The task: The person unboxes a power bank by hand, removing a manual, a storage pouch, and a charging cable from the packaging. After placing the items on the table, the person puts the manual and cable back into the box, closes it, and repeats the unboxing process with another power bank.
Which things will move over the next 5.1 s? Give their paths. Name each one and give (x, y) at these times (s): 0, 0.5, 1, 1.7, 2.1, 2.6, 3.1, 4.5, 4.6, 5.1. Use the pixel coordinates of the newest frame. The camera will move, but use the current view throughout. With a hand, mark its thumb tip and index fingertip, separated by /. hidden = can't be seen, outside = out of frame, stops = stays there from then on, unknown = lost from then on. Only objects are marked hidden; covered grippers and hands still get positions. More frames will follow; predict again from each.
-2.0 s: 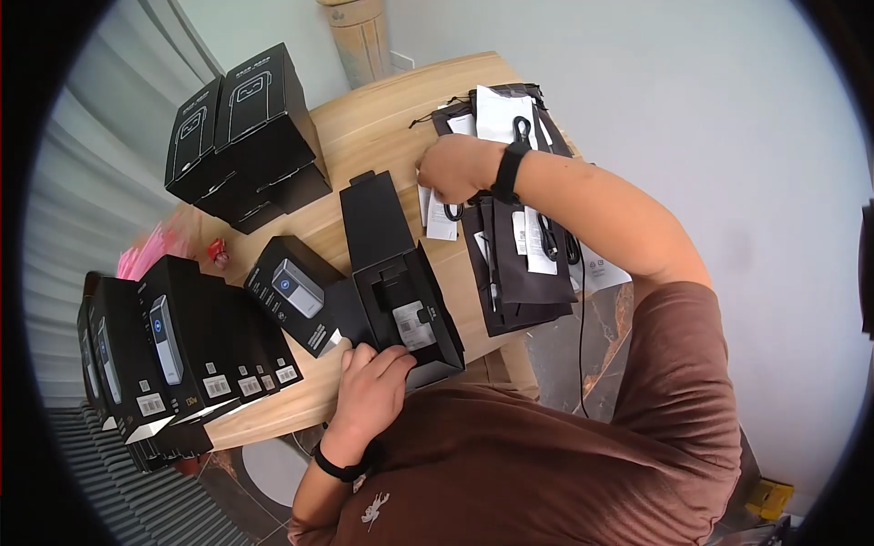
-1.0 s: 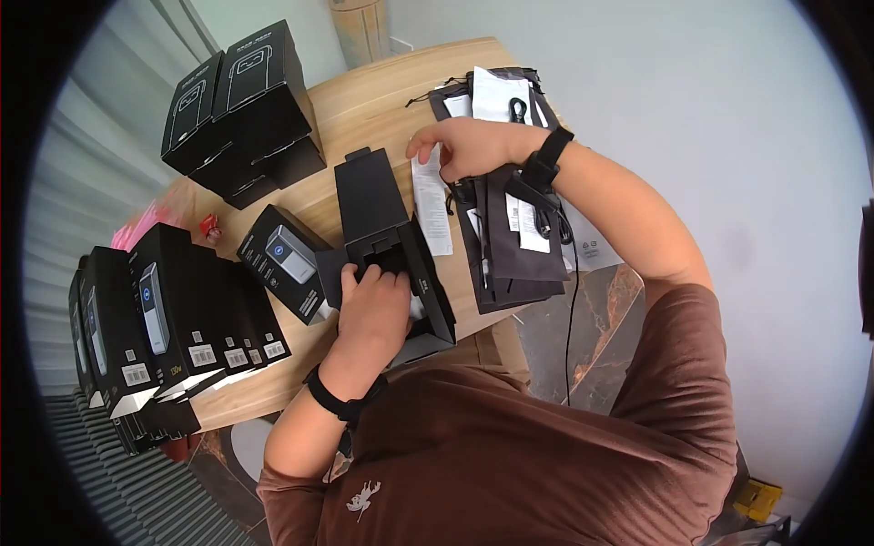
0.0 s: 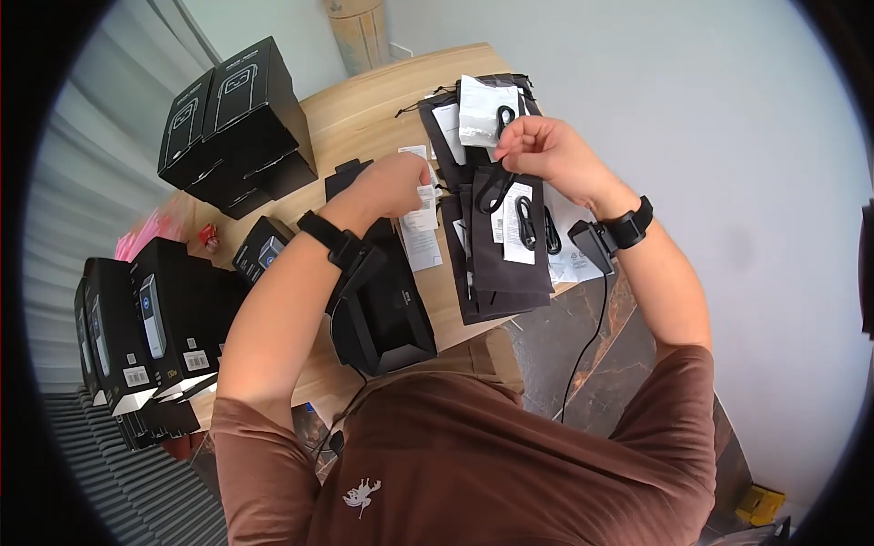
black box with robot drawing: (382, 300) (382, 300) (382, 300) (380, 290) (385, 294) (367, 315) (381, 304) (379, 294) (373, 292) (332, 287)
black 130W packaging sleeve: (264, 250) (264, 250) (264, 250) (264, 250) (264, 250) (264, 250) (264, 250) (253, 298) (259, 307) (160, 375)
coiled black cable: (494, 187) (451, 210) (417, 220) stops
small white leaflet: (423, 205) (418, 171) stops
left hand: (408, 201)/(417, 184) (396, 180)/(398, 168) (308, 377)/(299, 371) (400, 384)/(394, 342) (380, 380)/(385, 349) (375, 381)/(375, 351) (367, 375)/(342, 346) (294, 341)/(289, 323) (300, 353)/(295, 335) (212, 448)/(201, 435)
right hand: (507, 163)/(500, 152) (459, 178)/(454, 172) (410, 189)/(404, 183) (408, 336)/(401, 328) (373, 245)/(387, 185) (340, 328)/(319, 303) (382, 376)/(373, 356) (392, 363)/(377, 316) (387, 361)/(370, 314) (375, 349)/(351, 309)

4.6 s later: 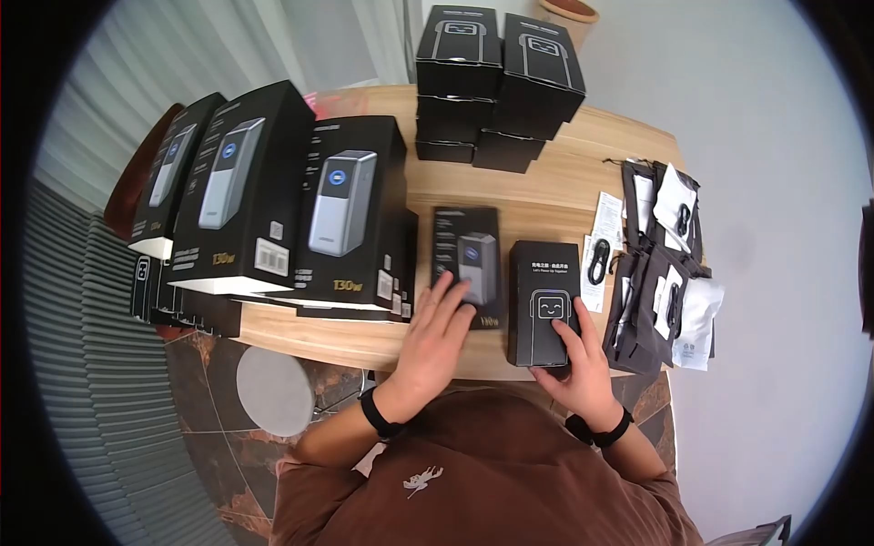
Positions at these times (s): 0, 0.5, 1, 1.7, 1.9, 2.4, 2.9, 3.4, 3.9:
black box with robot drawing: (545, 303) (509, 279) (472, 256) (449, 253) (453, 254) (453, 254) (454, 247) (482, 257) (502, 268)
black 130W packaging sleeve: (467, 265) (478, 290) (337, 187) (353, 180) stops
left hand: (460, 327)/(468, 308) (402, 415)/(417, 397) (284, 271)/(282, 225) (438, 459)/(450, 469) (480, 388)/(487, 388) (490, 350)/(496, 348) (489, 308)/(477, 268) (489, 324)/(453, 266) (492, 341)/(465, 278)
right hand: (538, 370)/(556, 324) (525, 355)/(534, 309) (473, 324)/(477, 275) (497, 352)/(505, 321) (547, 373)/(561, 373) (685, 335)/(694, 330) (649, 358)/(655, 355) (532, 346)/(549, 293) (523, 356)/(548, 303)

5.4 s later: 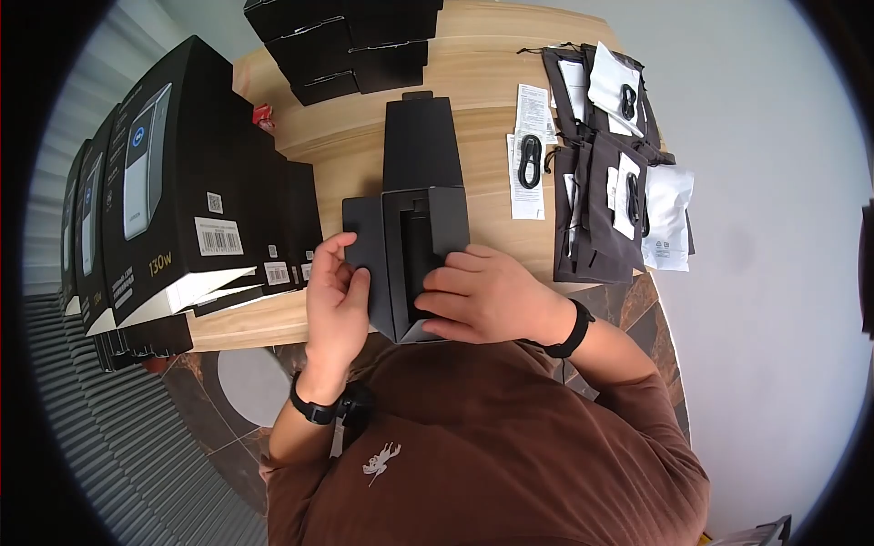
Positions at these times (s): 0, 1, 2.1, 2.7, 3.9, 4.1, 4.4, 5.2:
black box with robot drawing: (421, 257) (424, 242) (434, 231) (415, 230) (424, 250) (426, 249) (429, 244) (454, 221)
white folded manual: (624, 195) (624, 195) (636, 172) (424, 277) (419, 251) (426, 257) (427, 249) (410, 232)
coiled black cable: (632, 198) (632, 198) (651, 210) (462, 295) (514, 294) (519, 289) (568, 289) (674, 265)
dark gray drawstring pouch: (612, 210) (612, 210) (612, 210) (612, 210) (612, 210) (612, 210) (612, 210) (633, 178)
left hand: (361, 272)/(348, 229) (450, 345)/(439, 315) (445, 324)/(447, 313) (442, 288)/(459, 271) (409, 245)/(408, 205) (407, 249)/(413, 200) (412, 258)/(418, 227) (463, 296)/(473, 279)
right hand: (432, 326)/(434, 306) (486, 286)/(487, 264) (654, 205)/(656, 189) (471, 313)/(469, 296) (507, 294)/(514, 286) (507, 294)/(517, 285) (563, 288)/(576, 275) (651, 237)/(660, 242)

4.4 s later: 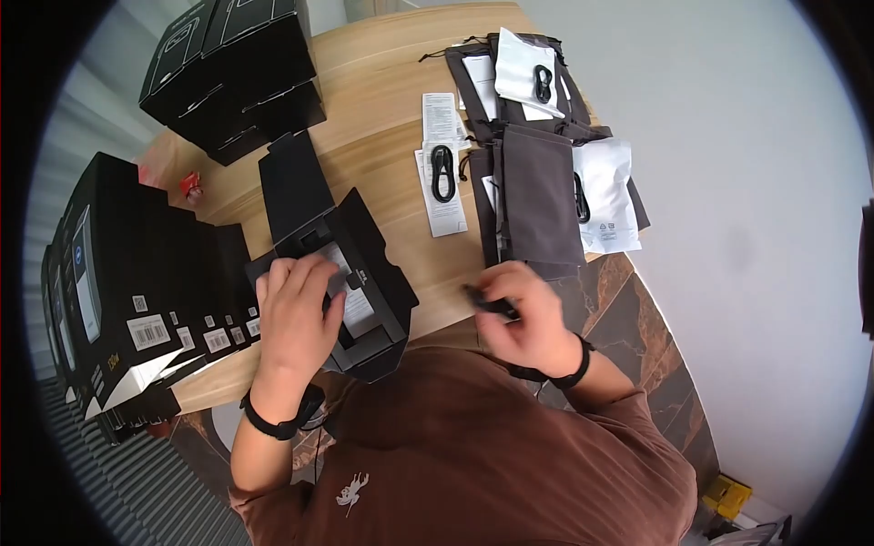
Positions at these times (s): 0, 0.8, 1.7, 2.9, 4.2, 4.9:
black box with robot drawing: (341, 287) (332, 274) (263, 270) stops
white folded manual: (347, 289) (327, 277) stops
coiled black cable: (492, 303) (616, 250) (671, 250) hidden hidden hidden
dark gray drawstring pouch: (541, 198) (555, 166) (565, 274) (370, 328) (360, 299) (336, 277)
left hand: (334, 301)/(331, 272) (374, 336)/(374, 320) (376, 397)/(411, 322) (355, 358)/(342, 364) (338, 301)/(353, 362) (299, 375)/(215, 262)
right hand: (481, 307)/(486, 294) (579, 228)/(591, 231) (651, 245)/(620, 224) (355, 422)/(347, 350) (388, 362)/(355, 293) (458, 406)/(416, 457)

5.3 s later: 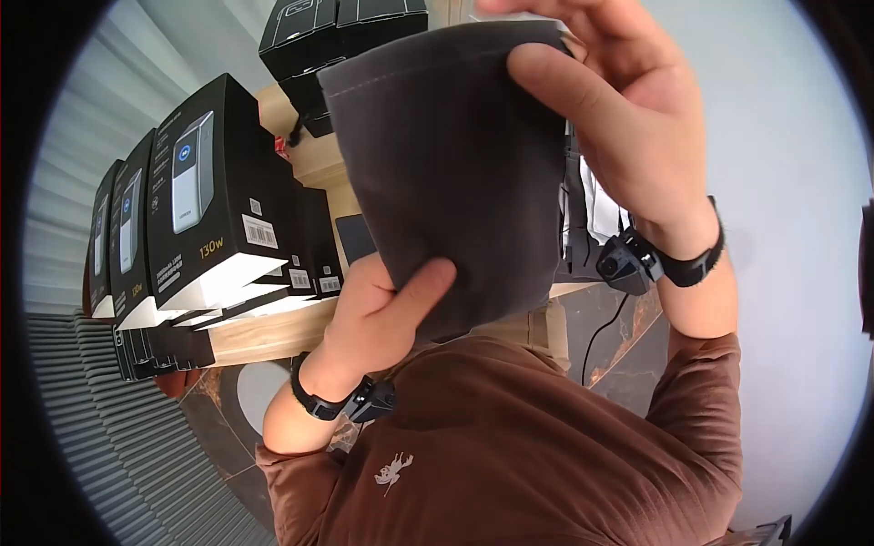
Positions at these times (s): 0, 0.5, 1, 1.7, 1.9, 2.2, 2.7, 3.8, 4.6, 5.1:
dark gray drawstring pouch: (453, 177) (435, 235) (507, 228) (480, 227) (457, 272) (451, 270) (455, 271) (421, 250) (430, 263) (430, 260)
left hand: (444, 267)/(462, 259) (437, 240)/(442, 208) (414, 260)/(443, 243) (447, 258)/(459, 236) (444, 280)/(442, 233) (456, 297)/(440, 242) (456, 293)/(425, 217) (417, 260)/(397, 226) (434, 246)/(414, 229) (413, 257)/(418, 234)
right hand: (515, 66)/(502, 6) (475, 213)/(459, 203) (538, 249)/(520, 232) (509, 268)/(498, 232) (503, 270)/(485, 233) (515, 270)/(476, 232) (489, 265)/(459, 220) (451, 284)/(434, 221) (512, 253)/(509, 228) (496, 268)/(491, 250)

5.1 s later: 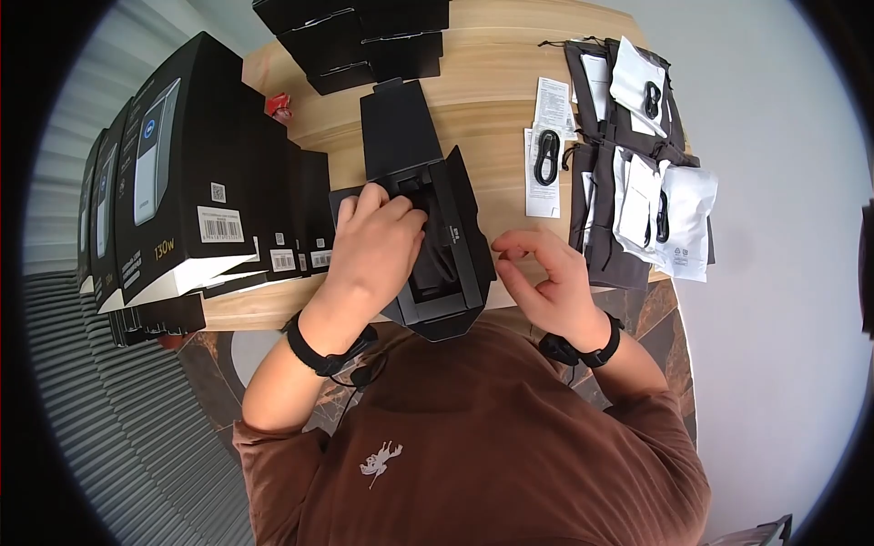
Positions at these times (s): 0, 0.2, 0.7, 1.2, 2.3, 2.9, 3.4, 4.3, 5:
left hand: (413, 240)/(421, 215) (406, 243)/(408, 214) (395, 304)/(365, 257) (410, 230)/(426, 186) (404, 256)/(413, 214) (394, 324)/(364, 270) (431, 319)/(430, 275) (382, 325)/(405, 315) (391, 332)/(397, 320)
right hand: (505, 266)/(501, 247) (474, 290)/(471, 258) (460, 309)/(453, 257) (491, 283)/(479, 250) (470, 299)/(470, 256) (463, 331)/(458, 284) (460, 308)/(461, 287) (474, 145)/(487, 127) (498, 127)/(501, 116)

